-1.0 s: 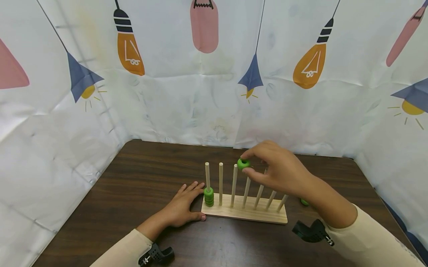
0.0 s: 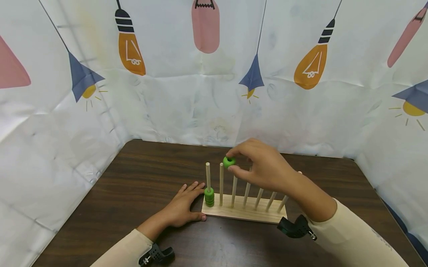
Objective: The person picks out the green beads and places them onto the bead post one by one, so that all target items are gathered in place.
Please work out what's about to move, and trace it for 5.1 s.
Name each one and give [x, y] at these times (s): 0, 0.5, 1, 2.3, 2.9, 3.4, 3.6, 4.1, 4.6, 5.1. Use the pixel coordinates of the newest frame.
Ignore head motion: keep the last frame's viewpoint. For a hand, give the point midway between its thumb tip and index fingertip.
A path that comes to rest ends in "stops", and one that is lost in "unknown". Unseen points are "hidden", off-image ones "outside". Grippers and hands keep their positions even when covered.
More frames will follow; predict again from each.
green wooden bead: [229, 162] [220, 162] [217, 161] [209, 188] stops
right hand: [222, 166] [214, 165] [209, 163] [203, 164] [238, 160] [285, 158] [297, 161] [315, 179] [315, 201] [315, 213]

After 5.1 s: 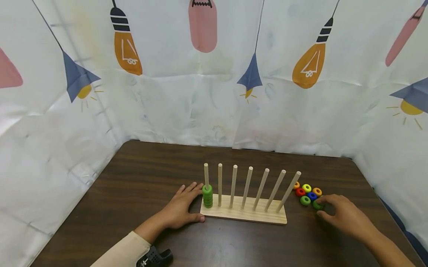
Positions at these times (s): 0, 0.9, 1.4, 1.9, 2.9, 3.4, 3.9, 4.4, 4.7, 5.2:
green wooden bead: [318, 205] [320, 208] [315, 207] [317, 193] [316, 176] [313, 172] [309, 169] [303, 169] [298, 169] [291, 169]
right hand: [313, 213] [315, 215] [311, 212] [311, 198] [312, 182] [309, 177] [305, 175] [297, 174] [293, 174] [286, 174]

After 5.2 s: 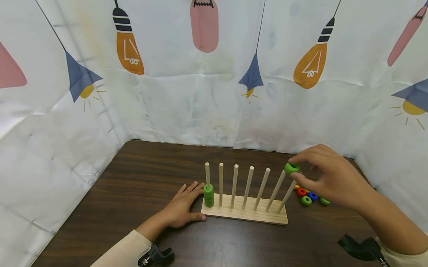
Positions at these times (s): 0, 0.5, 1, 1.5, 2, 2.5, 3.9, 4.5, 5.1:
green wooden bead: [292, 168] [285, 167] [277, 168] [270, 167] [262, 168] [255, 166] [236, 163] [228, 162] [219, 162]
right hand: [287, 174] [280, 172] [272, 172] [266, 172] [256, 172] [249, 171] [229, 167] [221, 166] [212, 165]

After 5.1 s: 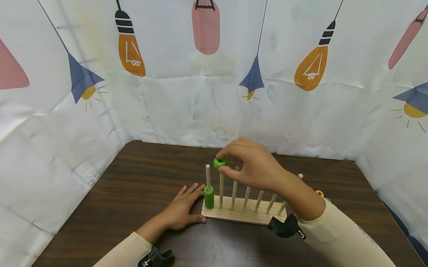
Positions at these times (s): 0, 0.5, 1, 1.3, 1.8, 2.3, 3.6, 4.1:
green wooden bead: [219, 164] [213, 163] [207, 165] [209, 186] stops
right hand: [213, 167] [206, 166] [200, 167] [208, 166] [245, 166] [283, 161] [320, 199] [319, 206]

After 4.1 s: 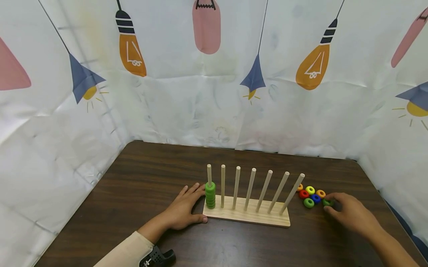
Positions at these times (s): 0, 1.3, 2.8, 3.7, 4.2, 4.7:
green wooden bead: [328, 203] [331, 193] [318, 173] [312, 169] [305, 169] [298, 169]
right hand: [321, 206] [322, 196] [310, 179] [300, 175] [292, 174] [285, 174]

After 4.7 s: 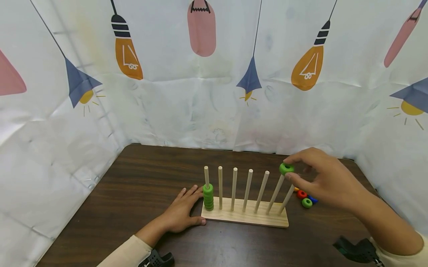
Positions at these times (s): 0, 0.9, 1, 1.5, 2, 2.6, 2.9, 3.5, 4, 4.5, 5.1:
green wooden bead: [287, 169] [270, 168] [267, 168] [258, 168] [249, 166] [241, 166] [236, 166] [227, 165] [218, 164] [209, 164] [207, 183]
right hand: [281, 174] [264, 172] [262, 172] [252, 172] [243, 170] [234, 170] [230, 169] [218, 167] [210, 167] [201, 167] [202, 167]

